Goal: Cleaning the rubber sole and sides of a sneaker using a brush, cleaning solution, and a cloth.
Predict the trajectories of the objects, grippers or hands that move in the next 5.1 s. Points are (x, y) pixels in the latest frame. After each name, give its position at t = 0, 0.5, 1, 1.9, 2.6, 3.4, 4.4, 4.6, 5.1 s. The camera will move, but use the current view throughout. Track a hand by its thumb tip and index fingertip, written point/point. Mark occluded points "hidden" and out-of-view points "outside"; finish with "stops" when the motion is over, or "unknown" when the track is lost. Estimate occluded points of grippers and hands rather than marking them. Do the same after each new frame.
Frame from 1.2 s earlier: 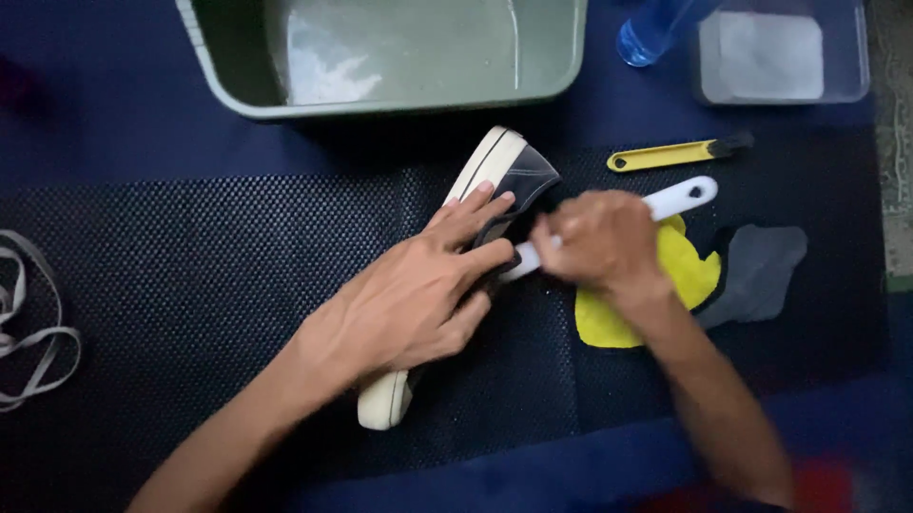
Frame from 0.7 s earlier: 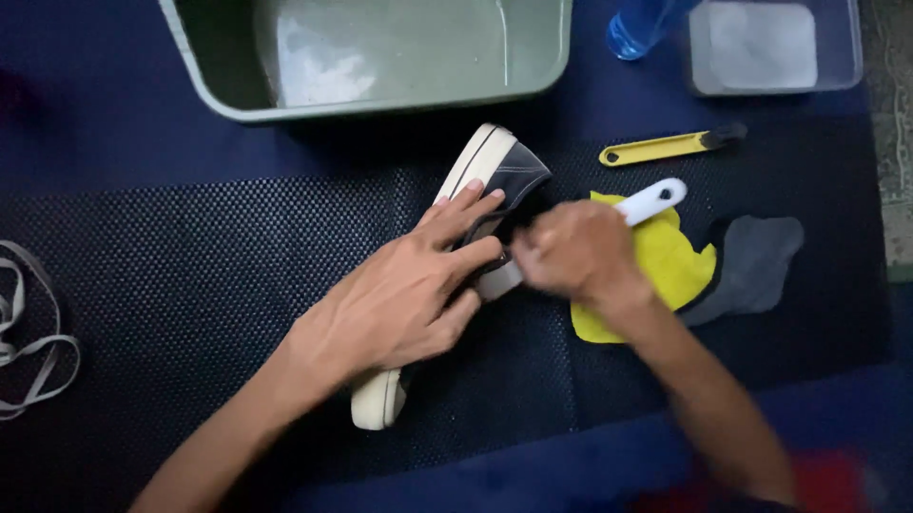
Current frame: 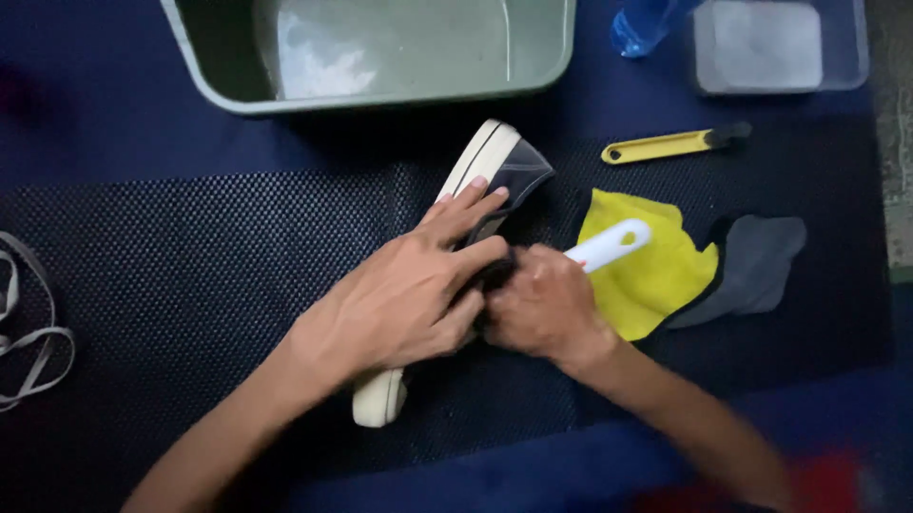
dark canvas sneaker with white sole: (442, 266) (439, 266) (440, 264) (441, 265) (434, 276) (450, 288) (416, 285) stops
white scrub brush: (539, 278) (543, 285) (533, 292) (586, 242) (756, 204) (720, 242) stops
blue spray bottle: (646, 23) (646, 23) (646, 23) (646, 23) (646, 23) outside (620, 297) (614, 284) (702, 139)
left hand: (470, 293)/(492, 269) (468, 288)/(496, 266) (465, 292)/(494, 268) (472, 290)/(500, 261) (457, 292)/(473, 270) (424, 316)/(440, 331) (391, 282)/(394, 307) (399, 284)/(396, 309) (403, 290)/(403, 313)
right hand: (493, 309)/(503, 310) (486, 302)/(497, 305) (476, 307)/(495, 318) (531, 218)/(557, 236) (674, 201)/(696, 188) outside (548, 248)/(577, 267) (547, 242)/(580, 237) (744, 75)/(818, 24)

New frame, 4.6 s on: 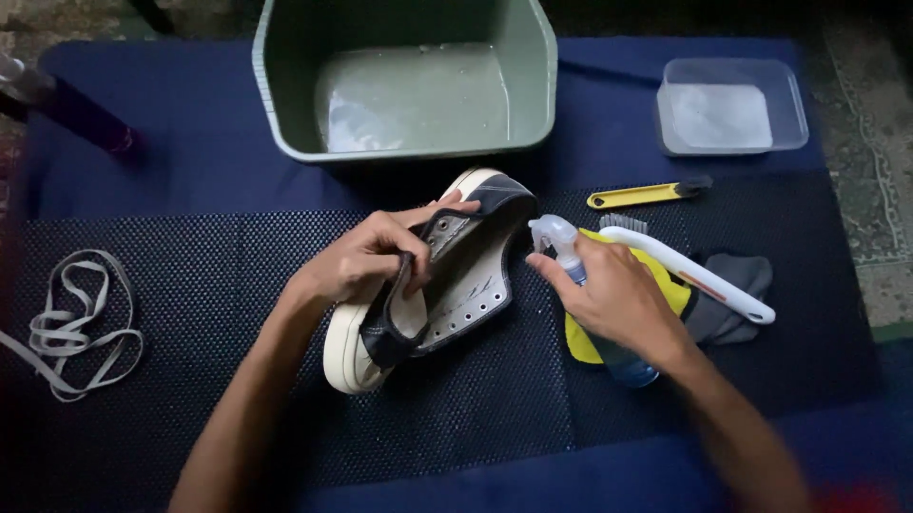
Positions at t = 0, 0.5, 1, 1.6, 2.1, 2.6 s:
dark canvas sneaker with white sole: (427, 281) (428, 278) (442, 283) (456, 286) stops
white scrub brush: (685, 268) (685, 268) (685, 268) (687, 265) (765, 134) (772, 130)
blue spray bottle: (598, 302) (660, 182) (642, 51) (643, 61) stops
left hand: (414, 279)/(411, 301) (418, 278)/(417, 302) (439, 297)/(444, 316) (449, 307)/(468, 324) stops
right hand: (534, 258)/(565, 259) (676, 132)/(720, 96) outside (677, 282)/(680, 264) (751, 129)/(753, 128) (765, 131)/(770, 127)

